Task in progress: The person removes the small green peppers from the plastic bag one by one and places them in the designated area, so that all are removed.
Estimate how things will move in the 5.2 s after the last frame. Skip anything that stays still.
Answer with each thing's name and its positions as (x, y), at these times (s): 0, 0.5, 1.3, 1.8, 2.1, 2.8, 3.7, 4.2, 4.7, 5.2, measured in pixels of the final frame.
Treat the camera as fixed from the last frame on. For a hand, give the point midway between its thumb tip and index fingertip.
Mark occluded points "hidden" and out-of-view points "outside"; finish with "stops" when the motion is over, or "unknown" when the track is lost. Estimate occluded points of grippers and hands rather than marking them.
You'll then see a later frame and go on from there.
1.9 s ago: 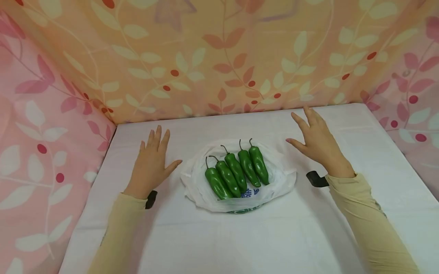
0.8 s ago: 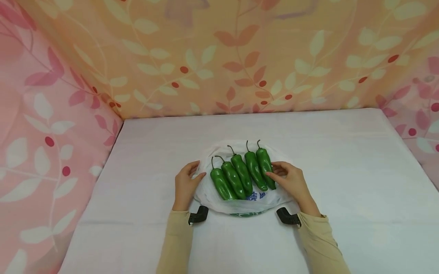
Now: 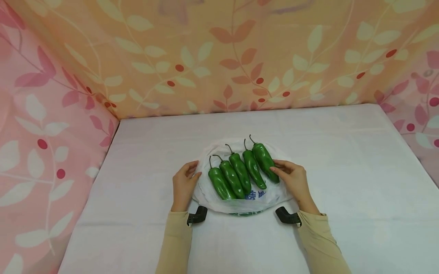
green pepper: (265, 161) (270, 157) (292, 144) (298, 144) stops
right hand: (272, 165) (278, 161) (300, 149) (305, 146) (304, 145) (303, 144) (308, 145) (285, 156) (262, 167) (254, 172)

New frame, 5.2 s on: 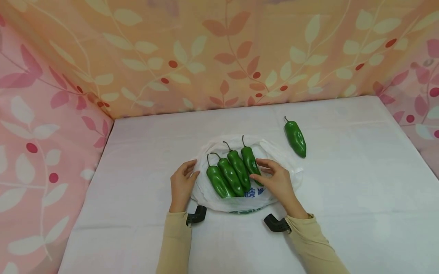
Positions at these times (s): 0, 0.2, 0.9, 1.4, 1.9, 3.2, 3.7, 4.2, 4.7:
green pepper: (251, 164) (250, 164) (255, 161) (254, 160) (254, 160) (264, 150) (276, 144) (289, 139) (302, 137)
right hand: (253, 169) (252, 170) (260, 166) (261, 166) (259, 170) (269, 161) (282, 155) (295, 151) (305, 148)

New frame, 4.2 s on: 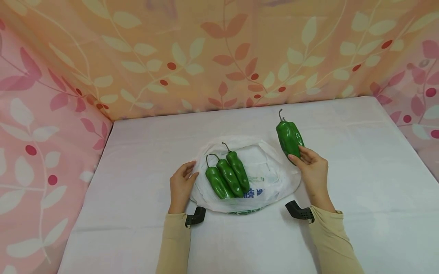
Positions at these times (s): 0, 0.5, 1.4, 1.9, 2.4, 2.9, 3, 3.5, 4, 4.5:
green pepper: (287, 140) (300, 137) (312, 135) (311, 136) (308, 137) stops
right hand: (293, 151) (303, 148) (316, 144) (317, 143) (314, 142) (315, 142) (317, 143) (315, 143) (317, 143) (319, 143)

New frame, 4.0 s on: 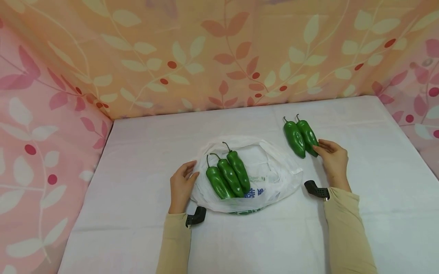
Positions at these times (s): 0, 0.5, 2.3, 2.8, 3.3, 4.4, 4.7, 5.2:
green pepper: (239, 170) (239, 170) (239, 170) (239, 168) (239, 167) (243, 162) stops
right hand: (318, 143) (321, 143) (245, 169) (242, 173) (243, 172) (249, 168) stops

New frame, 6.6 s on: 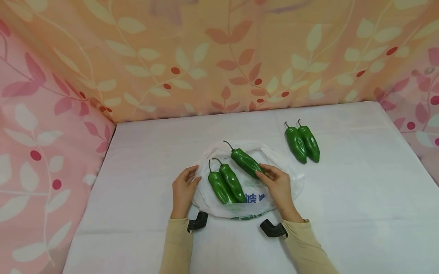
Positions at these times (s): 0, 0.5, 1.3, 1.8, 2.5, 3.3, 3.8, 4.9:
green pepper: (248, 163) (251, 161) (266, 151) (275, 147) (288, 143) (310, 139) (319, 137) (323, 139)
right hand: (258, 169) (261, 167) (277, 158) (286, 154) (300, 151) (320, 145) (328, 145) (332, 144)

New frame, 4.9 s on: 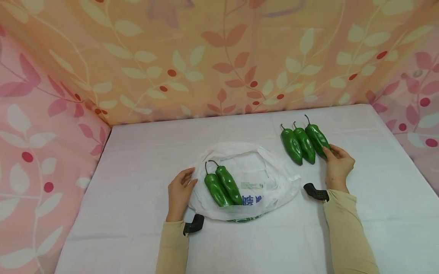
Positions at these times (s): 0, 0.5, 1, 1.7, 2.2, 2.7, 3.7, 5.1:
right hand: (327, 145) (324, 146) (326, 147) (327, 147) (322, 147) (303, 150) (268, 160) (234, 184)

